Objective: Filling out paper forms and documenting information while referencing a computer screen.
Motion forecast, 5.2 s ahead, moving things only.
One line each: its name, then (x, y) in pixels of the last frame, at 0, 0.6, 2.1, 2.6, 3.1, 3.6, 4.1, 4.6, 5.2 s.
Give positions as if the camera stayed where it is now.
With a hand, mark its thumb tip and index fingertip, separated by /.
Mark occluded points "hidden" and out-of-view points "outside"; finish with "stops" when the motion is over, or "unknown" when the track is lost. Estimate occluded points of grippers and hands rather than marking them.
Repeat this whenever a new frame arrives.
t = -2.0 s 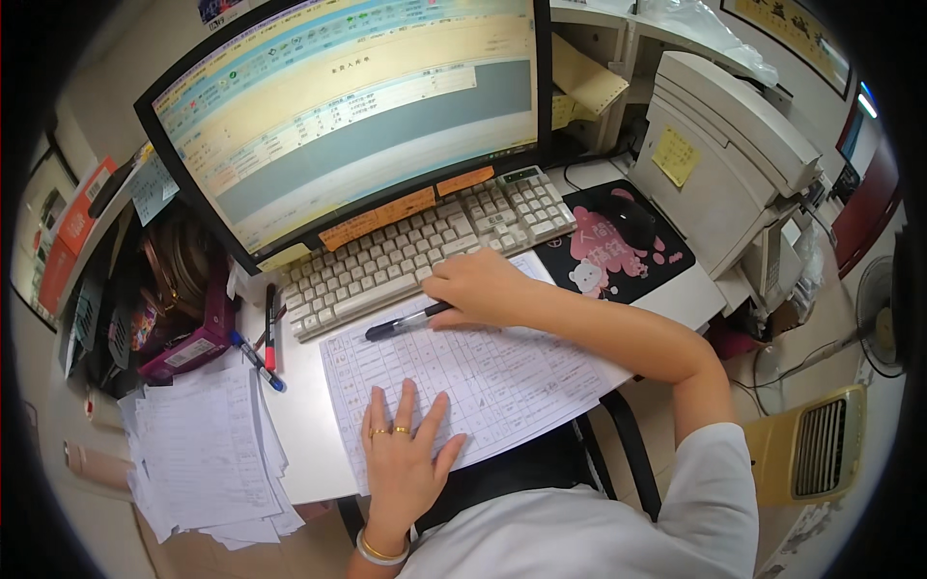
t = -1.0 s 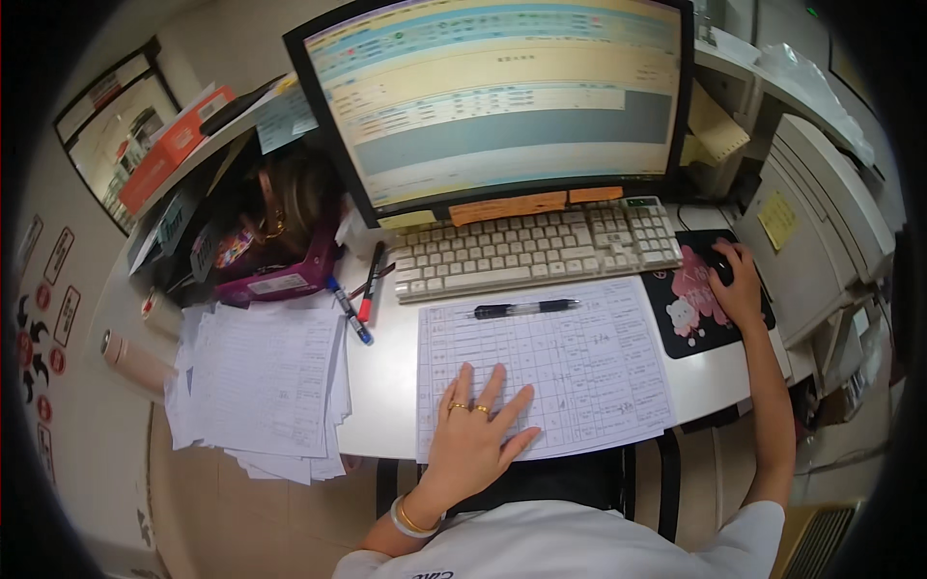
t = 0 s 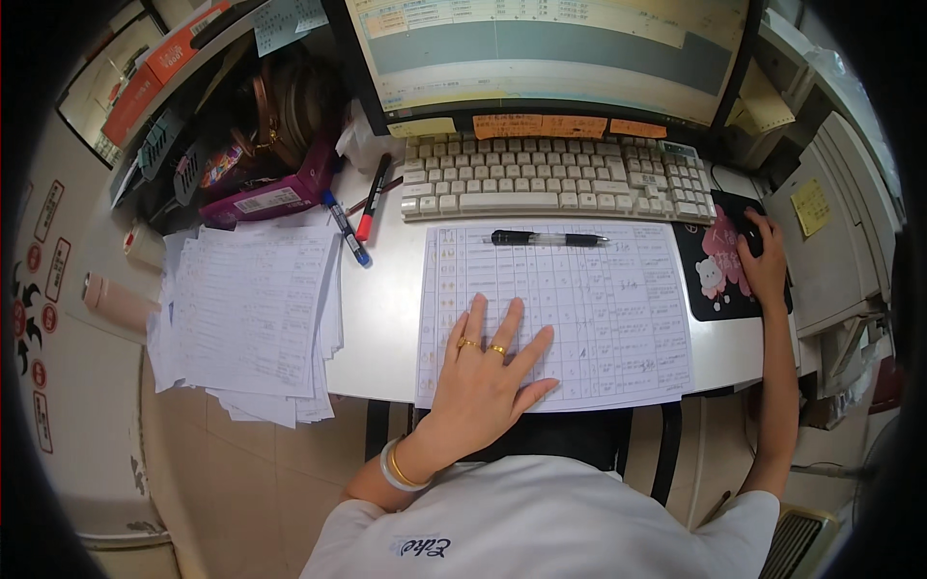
right hand: (740, 239)/(745, 214) (705, 210)/(697, 192) (697, 208)/(690, 191) (705, 216)/(701, 210) (709, 215)/(703, 207) (708, 206)/(705, 195) (738, 229)/(743, 201) (741, 242)/(746, 218) (741, 243)/(746, 218)

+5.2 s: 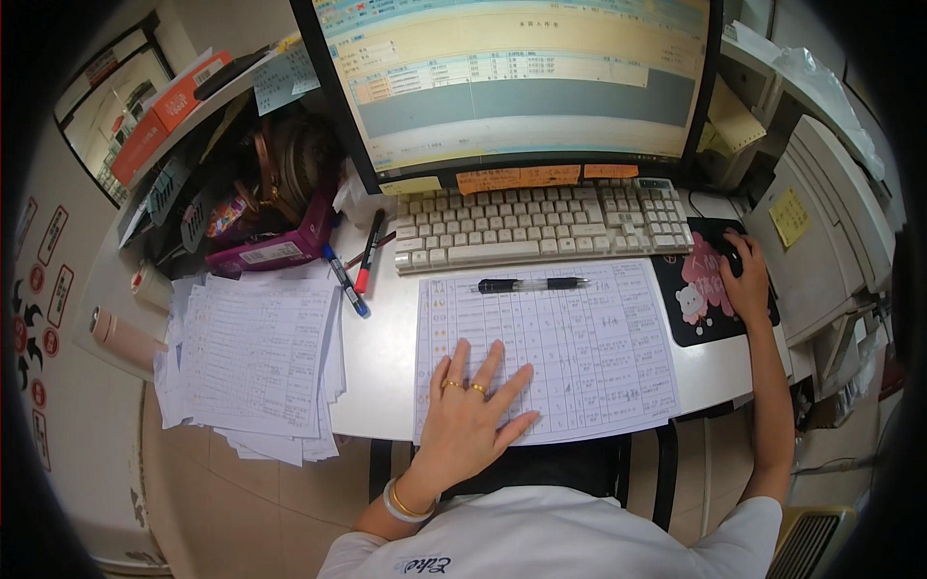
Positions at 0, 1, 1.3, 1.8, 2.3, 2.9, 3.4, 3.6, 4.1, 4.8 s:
black computer mouse: (731, 256) (737, 260) (737, 260) (737, 260) (737, 260) (737, 260) (737, 260) (737, 260) (716, 237) (729, 254)
right hand: (722, 261)/(725, 236) (622, 221)/(614, 194) (519, 235)/(500, 220) (481, 248)/(463, 235) (490, 218)/(473, 198) (677, 233)/(673, 227) (673, 218)/(673, 208) (680, 225)/(680, 211) (698, 233)/(703, 211) (722, 261)/(724, 235)

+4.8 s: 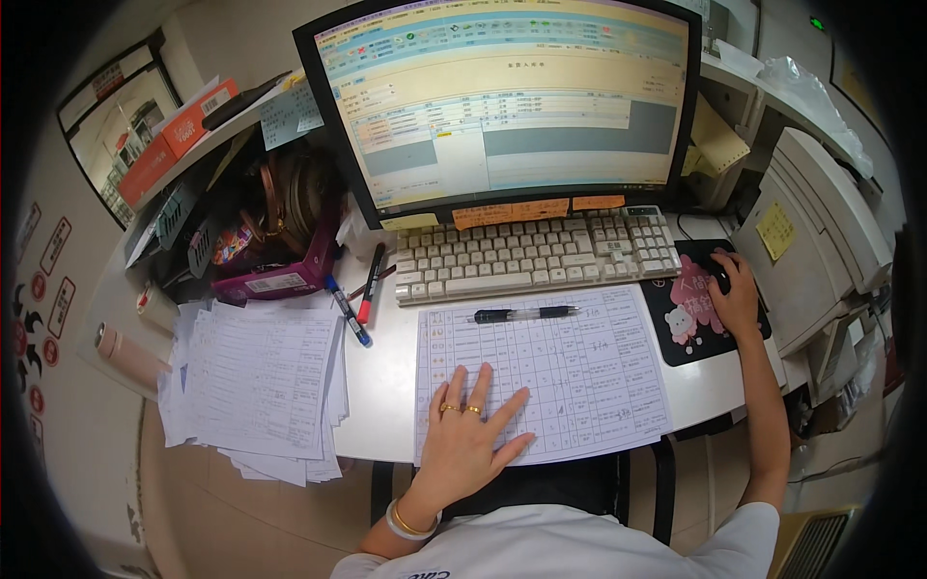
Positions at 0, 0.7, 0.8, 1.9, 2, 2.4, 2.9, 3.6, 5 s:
right hand: (712, 282)/(713, 256) (714, 280)/(716, 257) (715, 281)/(718, 256) (711, 278)/(713, 254) (711, 279)/(713, 254) (710, 280)/(714, 254) (710, 282)/(714, 256) (712, 279)/(715, 254) (674, 262)/(669, 247)

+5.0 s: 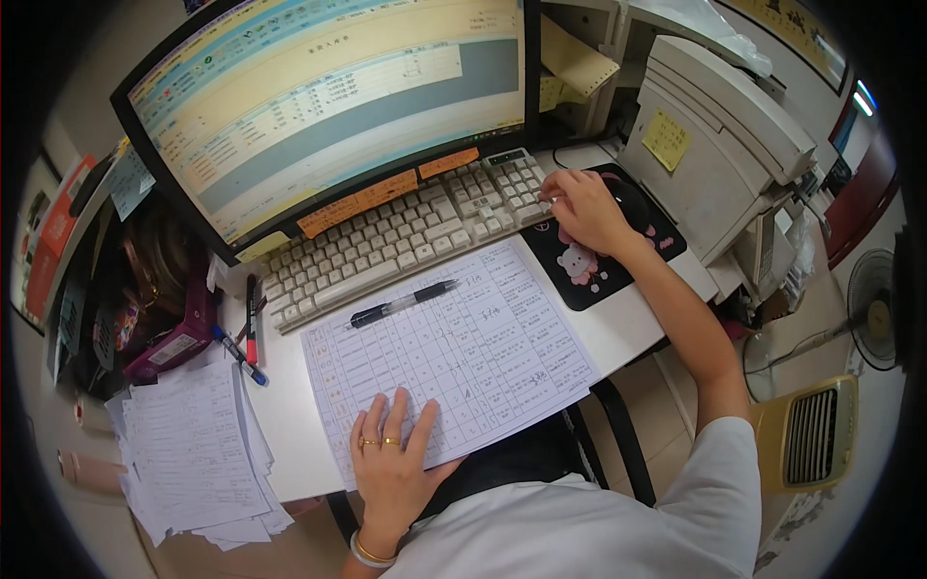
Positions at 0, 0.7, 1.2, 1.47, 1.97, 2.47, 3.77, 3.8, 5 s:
black gel pen: (403, 303) (403, 303) (403, 303) (403, 303) (403, 303) (403, 303) (358, 310) (358, 311) (414, 300)
black computer mouse: (633, 207) (633, 207) (633, 207) (609, 198) (612, 201) (611, 196) (622, 203) stops
left hand: (452, 455)/(423, 411) (450, 457)/(424, 411) (452, 454)/(425, 410) (455, 456)/(428, 413) (458, 456)/(434, 407) stops
right hand: (557, 200)/(548, 186) (462, 214)/(441, 192) (556, 208)/(544, 194) (605, 207)/(602, 178) (605, 212)/(600, 185) (604, 203)/(599, 177) (335, 368)/(358, 352) (336, 369)/(359, 353) (551, 188)/(555, 186)

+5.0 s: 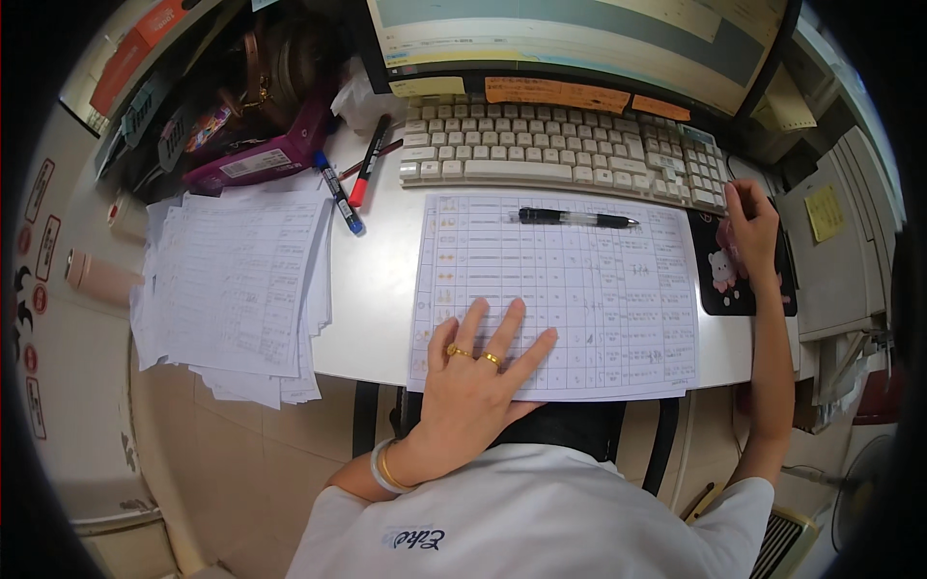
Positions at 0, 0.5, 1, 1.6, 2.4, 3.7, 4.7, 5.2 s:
black computer mouse: (775, 249) (775, 249) (775, 249) (775, 249) (775, 249) (775, 249) (760, 222) (762, 232)
left hand: (526, 408)/(547, 342) (512, 403)/(514, 341) (489, 399)/(505, 342) (500, 398)/(520, 336) stops
right hand: (721, 189)/(724, 190) (711, 192)/(713, 190) (721, 198)/(720, 183) (724, 193)/(720, 187) (710, 194)/(705, 181) (720, 204)/(716, 198) (750, 227)/(758, 200) (751, 232)/(757, 210)

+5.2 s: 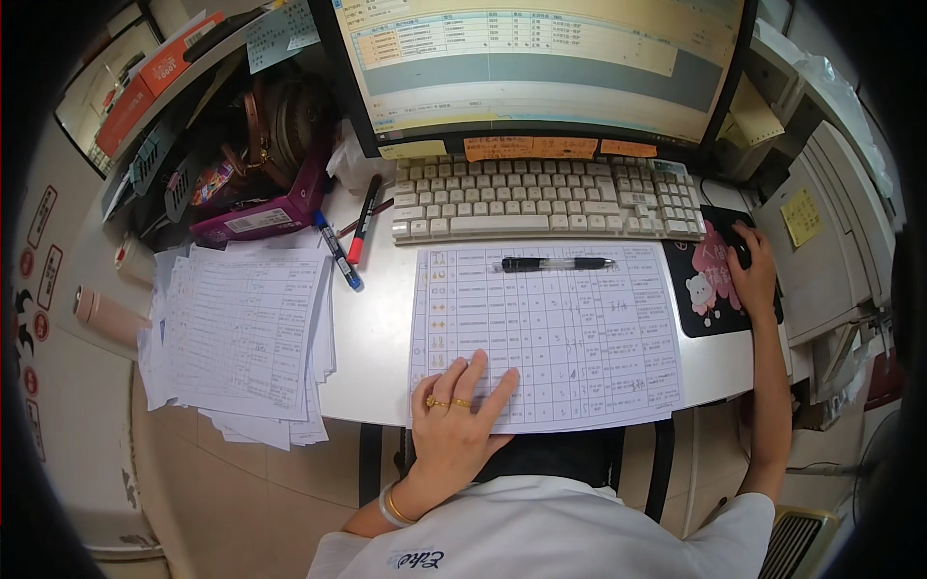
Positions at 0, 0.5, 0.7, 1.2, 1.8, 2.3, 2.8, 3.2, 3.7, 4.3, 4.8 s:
right hand: (730, 250)/(734, 227) (730, 250)/(733, 227) (730, 251)/(733, 228) (669, 217)/(656, 188) (732, 247)/(737, 220) (732, 255)/(737, 230) (731, 256)/(735, 231) (734, 251)/(738, 224) (527, 219)/(505, 204) (447, 211)/(430, 194) (604, 187)/(594, 163)

